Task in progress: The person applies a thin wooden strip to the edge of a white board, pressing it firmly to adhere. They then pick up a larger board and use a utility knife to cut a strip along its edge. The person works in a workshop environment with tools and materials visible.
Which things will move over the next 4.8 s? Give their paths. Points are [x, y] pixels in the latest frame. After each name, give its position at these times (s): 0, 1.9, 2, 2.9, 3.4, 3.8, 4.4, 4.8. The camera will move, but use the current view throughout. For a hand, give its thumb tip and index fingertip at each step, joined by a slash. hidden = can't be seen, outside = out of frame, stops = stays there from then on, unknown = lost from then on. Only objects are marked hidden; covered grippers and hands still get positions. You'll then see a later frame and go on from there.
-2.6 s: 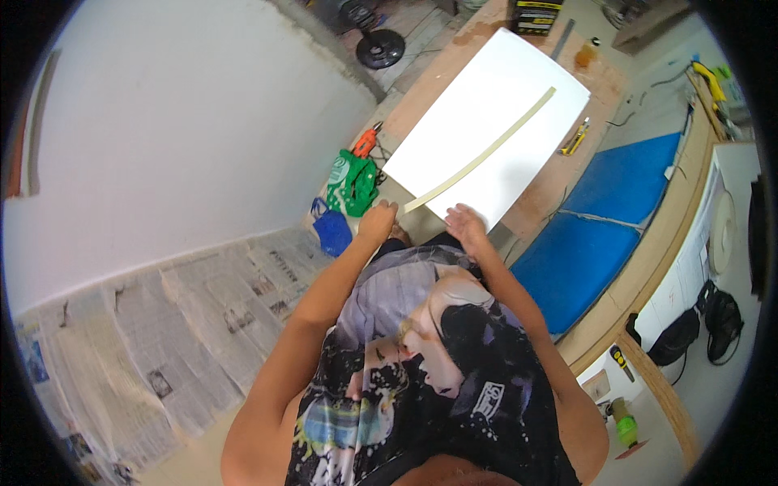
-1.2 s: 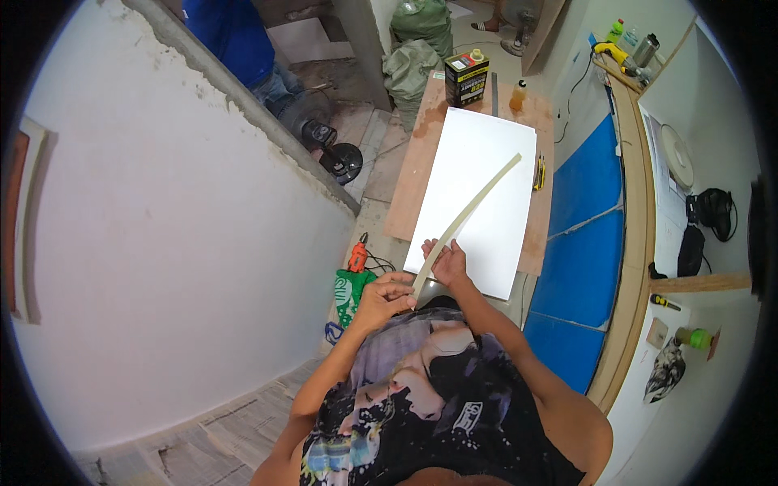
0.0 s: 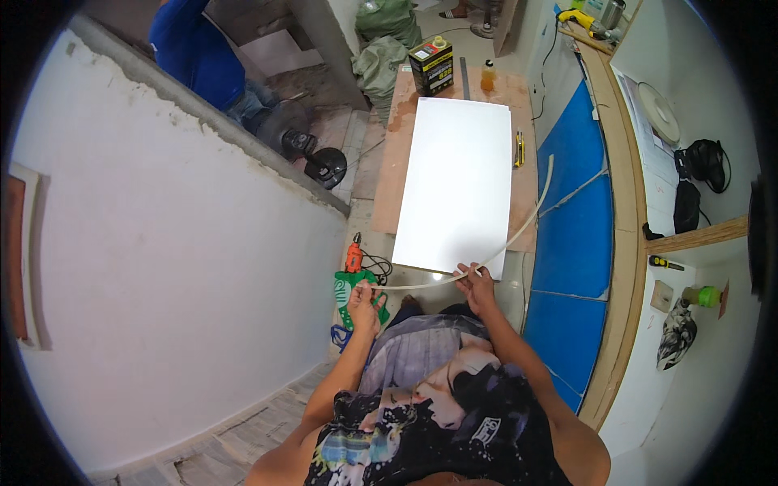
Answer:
thin beige edge strip: [489, 260] [242, 214] [244, 247] [381, 220] [440, 260] [437, 279] [434, 270] [433, 270]
left hand: [367, 284]/[367, 283] [141, 191]/[128, 153] [192, 179]/[177, 144] [375, 192]/[378, 175] [440, 261]/[454, 261] [475, 291]/[489, 287] [482, 278]/[493, 274] [481, 276]/[492, 272]
right hand: [471, 266]/[470, 264] [404, 299]/[403, 291] [433, 354]/[437, 360] [478, 291]/[485, 264] [478, 296]/[488, 260] [512, 302]/[508, 262] [496, 282]/[503, 275] [497, 280]/[501, 276]

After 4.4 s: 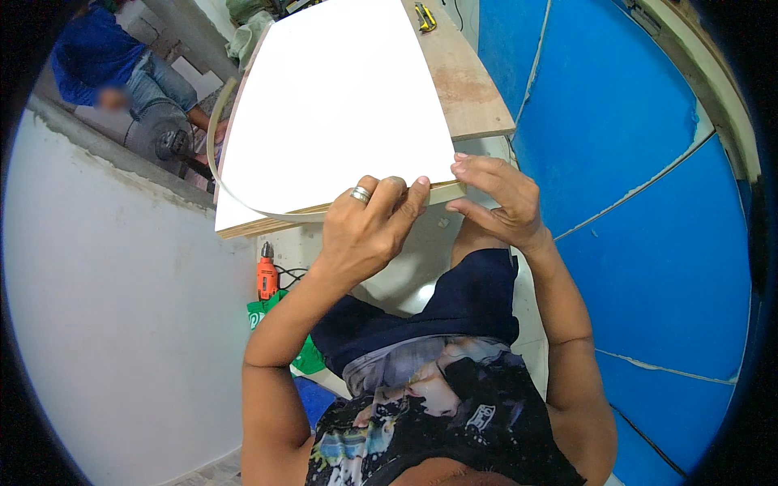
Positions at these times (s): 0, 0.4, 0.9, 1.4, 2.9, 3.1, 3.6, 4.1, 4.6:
thin beige edge strip: [261, 213] [260, 214] [262, 219] [344, 207] [353, 201] [356, 197] [362, 201] [351, 200] [334, 201]
left hand: [411, 211]/[428, 181] [409, 208]/[423, 177] [413, 209]/[423, 177] [328, 226]/[329, 196] [339, 210]/[341, 186] [329, 207]/[335, 187] [326, 209]/[330, 187] [329, 210]/[332, 189] [318, 216]/[319, 194]
right hand: [450, 208]/[456, 175] [453, 201]/[452, 179] [454, 200]/[452, 181] [455, 194]/[453, 178] [437, 186]/[453, 177] [451, 190]/[461, 172] [450, 192]/[455, 179] [440, 190]/[445, 165] [361, 200]/[353, 191]

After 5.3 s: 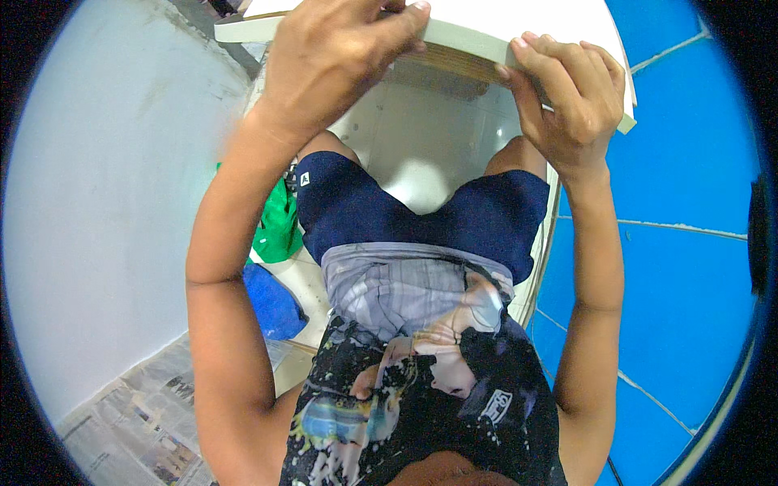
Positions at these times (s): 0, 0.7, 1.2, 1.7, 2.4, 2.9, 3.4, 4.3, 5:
thin beige edge strip: [452, 34] [370, 23] [381, 23] [352, 19] [308, 19] [307, 22] [277, 24] [438, 53] [390, 46]
left hand: [414, 35]/[420, 8] [313, 42]/[324, 9] [312, 35]/[323, 6] [321, 34]/[325, 5] [256, 38]/[254, 17] [260, 37]/[257, 14] [263, 45]/[248, 12] [297, 62]/[251, 22] [569, 94]/[563, 61]
right hand: [507, 66]/[516, 48] [454, 53]/[461, 18] [455, 52]/[462, 15] [378, 37]/[365, 6] [373, 32]/[364, 12] [362, 42]/[355, 13] [304, 29]/[290, 10] [303, 53]/[295, 17] [590, 114]/[597, 76]

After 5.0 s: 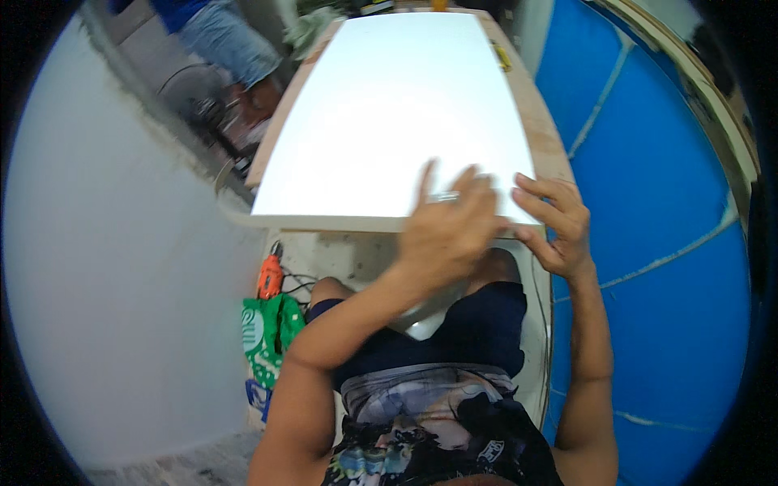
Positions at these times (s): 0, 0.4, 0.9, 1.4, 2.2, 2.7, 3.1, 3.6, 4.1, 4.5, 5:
thin beige edge strip: [359, 224] [372, 224] [353, 217] [401, 221] [342, 218] [363, 220] [320, 220] [362, 220] [366, 220] [357, 217] [356, 220]
left hand: [496, 221]/[487, 195] [344, 212]/[317, 166] [495, 200]/[485, 142] [381, 224]/[381, 202] [279, 217]/[267, 195] [274, 221]/[266, 196] [420, 236]/[428, 208] [494, 238]/[506, 209] [284, 223]/[280, 199] [263, 221]/[261, 198] [258, 213]/[260, 203]
right hand: [518, 230]/[518, 194] [522, 233]/[520, 198] [510, 234]/[513, 196] [499, 242]/[512, 191] [513, 237]/[533, 197] [513, 238]/[533, 191] [505, 237]/[534, 193] [503, 242]/[532, 192] [514, 244]/[532, 194] [519, 240]/[527, 202] [527, 225]/[527, 214]

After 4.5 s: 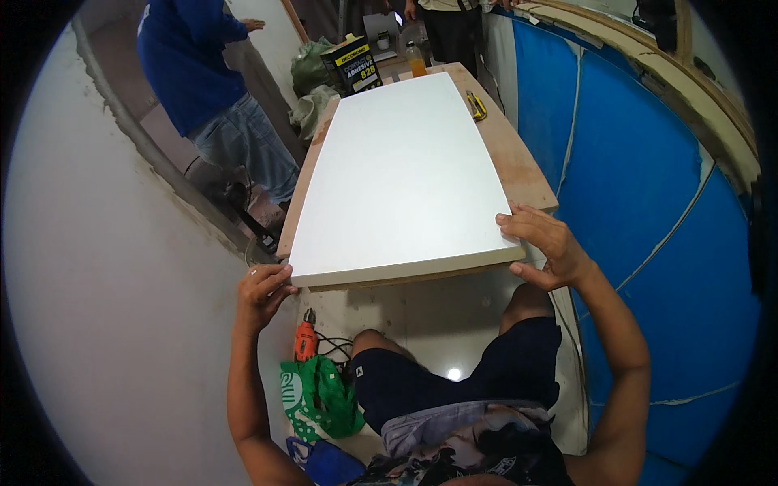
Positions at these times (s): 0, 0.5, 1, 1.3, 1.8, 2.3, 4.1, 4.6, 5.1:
thin beige edge strip: [371, 273] [370, 275] [409, 267] [372, 279] [329, 284] [370, 283] [270, 256] [249, 193] [249, 193]
left hand: [293, 288]/[290, 268] [288, 281]/[289, 273] [409, 247]/[386, 229] [352, 268]/[324, 232] [439, 269]/[399, 209] [317, 261]/[298, 224] [404, 314]/[401, 249] [412, 307]/[409, 251] [440, 208]/[428, 195]
right hand: [508, 265]/[507, 231] [512, 251]/[511, 242] [417, 280]/[439, 221] [410, 286]/[434, 222] [411, 297]/[435, 226] [412, 302]/[434, 225] [510, 289]/[494, 248] [506, 294]/[494, 256] [494, 313]/[486, 275]

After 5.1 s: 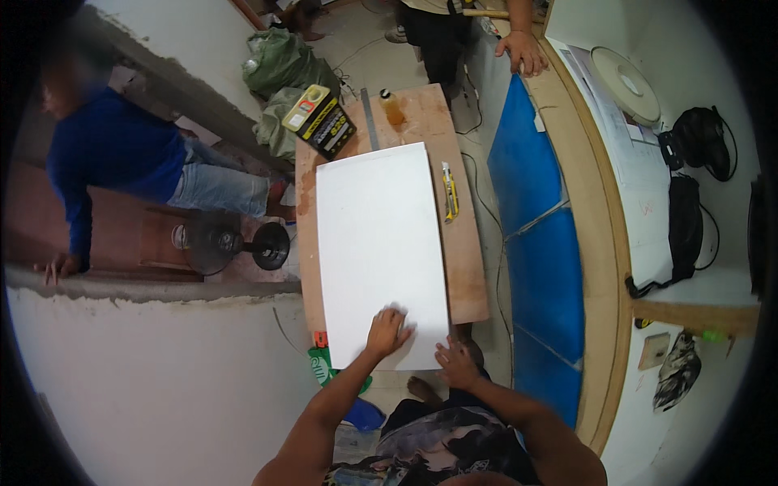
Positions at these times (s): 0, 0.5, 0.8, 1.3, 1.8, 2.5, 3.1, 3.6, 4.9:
thin beige edge strip: [287, 337] [287, 337] [287, 337] [287, 337] [302, 374] [307, 373] [304, 371] [304, 374] [340, 375]
white laminated board: [381, 253] [381, 253] [381, 253] [380, 267] [370, 276] [368, 281] [367, 282] [368, 282] [386, 261]
yellow and black utility knife: [450, 192] [445, 178] [432, 210] [373, 296] stops
left hand: [414, 327]/[406, 311] [454, 197]/[439, 177] [438, 237]/[418, 215] [355, 336]/[347, 331] [351, 364]/[355, 362] [348, 361]/[351, 362] [349, 361]/[351, 362] [349, 363]/[350, 361] [320, 348]/[309, 343]
right hand: [439, 374]/[437, 355] [440, 362]/[445, 351] [473, 331]/[477, 332] [420, 361]/[429, 356] [356, 370]/[343, 355] [355, 364]/[348, 353] [355, 364]/[351, 355] [353, 365]/[349, 355] [440, 343]/[452, 330]

